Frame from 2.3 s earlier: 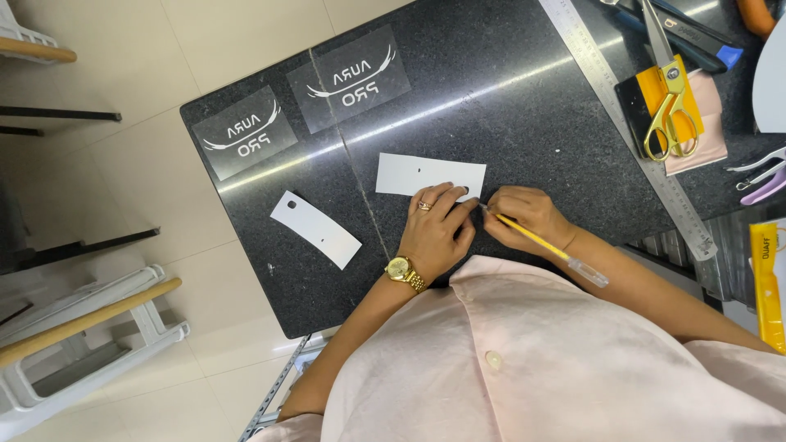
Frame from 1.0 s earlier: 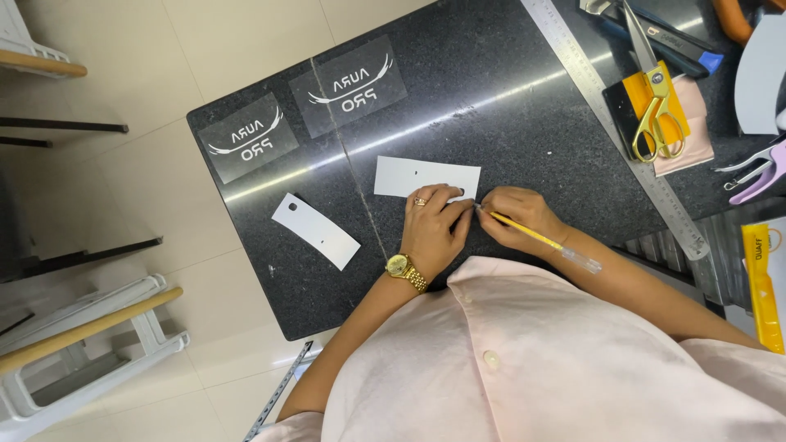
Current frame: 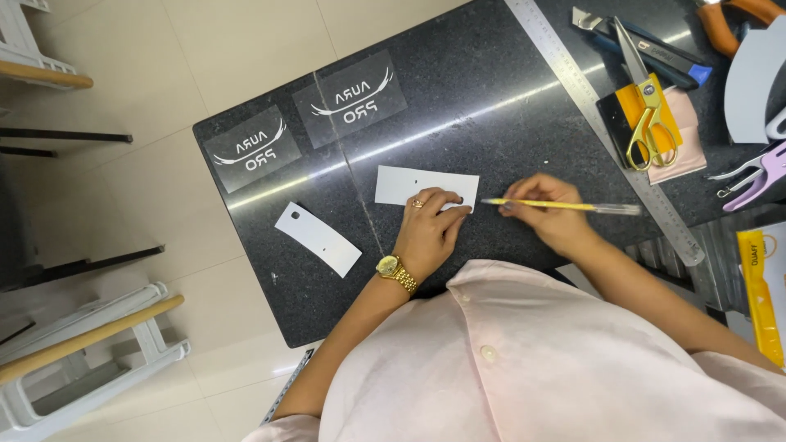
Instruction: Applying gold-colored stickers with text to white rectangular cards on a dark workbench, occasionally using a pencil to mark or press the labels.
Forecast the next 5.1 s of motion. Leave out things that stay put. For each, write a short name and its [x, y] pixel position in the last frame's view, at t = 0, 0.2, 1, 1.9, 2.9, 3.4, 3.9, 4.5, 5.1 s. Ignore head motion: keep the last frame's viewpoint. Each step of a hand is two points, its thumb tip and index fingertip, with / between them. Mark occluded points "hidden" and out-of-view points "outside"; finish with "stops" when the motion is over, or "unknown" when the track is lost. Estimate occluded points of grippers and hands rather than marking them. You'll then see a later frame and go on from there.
yellow pen-style craft knife: [560, 205] [549, 217] [548, 219] [589, 136] [592, 142] stops
white and gold sticker strip: [426, 188] [425, 189] [427, 189] [427, 189] [418, 199] [417, 204] [418, 205] [422, 203] [427, 205]
left hand: [461, 216]/[469, 211] [460, 218]/[471, 212] [469, 216]/[470, 214] [470, 210]/[467, 214] [461, 208]/[460, 210] [454, 204]/[454, 207] [437, 199]/[437, 200] [432, 197]/[432, 197] [432, 198]/[431, 199]
right hand: [503, 205]/[516, 200] [495, 217]/[502, 211] [496, 215]/[499, 213] [584, 145]/[601, 143] [469, 211]/[460, 209] [473, 208]/[467, 208] [474, 210]/[469, 207] [480, 211]/[470, 203] [474, 192]/[470, 188]

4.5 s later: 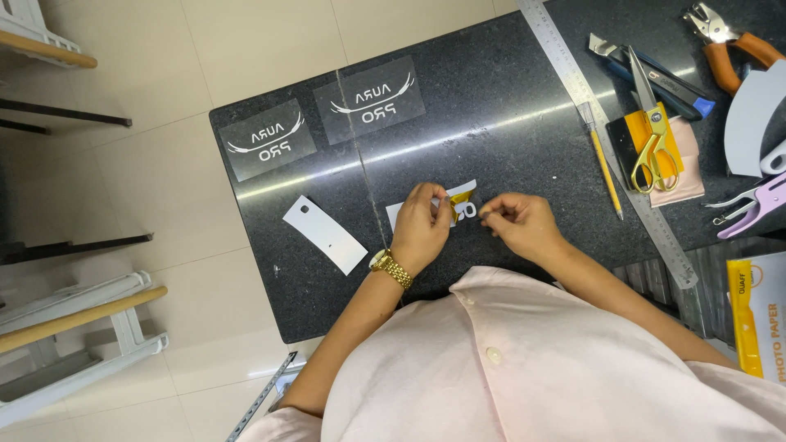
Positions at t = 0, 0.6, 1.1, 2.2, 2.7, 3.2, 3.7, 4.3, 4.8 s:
white and gold sticker strip: [434, 206] [437, 209] [438, 208] [449, 209] stops
left hand: [445, 201]/[444, 201] [444, 202]/[443, 203] [455, 207]/[456, 197] [444, 207]/[441, 215] [440, 208]/[435, 216] [438, 208]/[433, 216] [435, 209]/[430, 216] [432, 207]/[427, 215] [430, 196]/[426, 206]
right hand: [489, 219]/[480, 211] [484, 201]/[480, 196] [476, 203]/[472, 196] [481, 193]/[479, 192] [485, 190]/[482, 189] [486, 191]/[484, 190] [487, 190]/[484, 190] [487, 190]/[483, 190] [488, 197]/[484, 194]

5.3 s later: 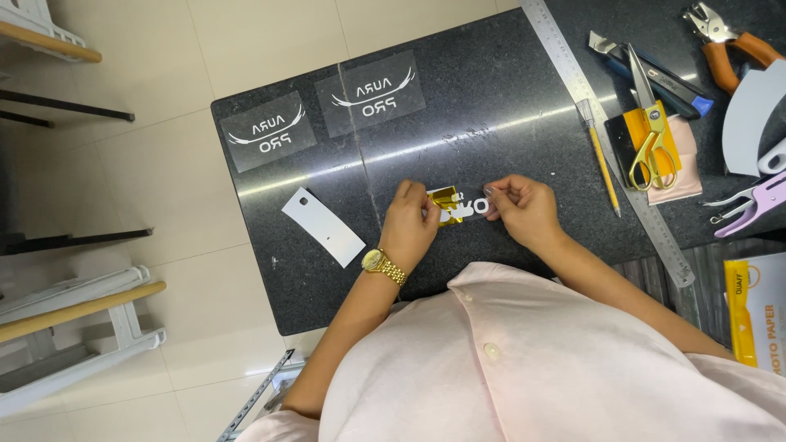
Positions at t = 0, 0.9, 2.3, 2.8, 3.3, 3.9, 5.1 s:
yellow pen-style craft knife: [601, 157] [601, 157] [601, 157] [601, 157] [601, 157] [601, 157] [506, 261]
white and gold sticker strip: [448, 205] [450, 207] [471, 232] [474, 183] [469, 168] [477, 237] [455, 179]
left hand: [428, 202]/[423, 210] [431, 219]/[423, 224] [439, 213]/[442, 180] [438, 210]/[434, 191] [430, 211]/[425, 204] [439, 220]/[426, 194] [430, 239]/[440, 225]
right hand: [489, 192]/[484, 189] [489, 192]/[489, 174] [463, 189]/[459, 190] [456, 205]/[455, 207] [443, 228]/[456, 200] [449, 223]/[445, 195] [455, 242]/[460, 238]

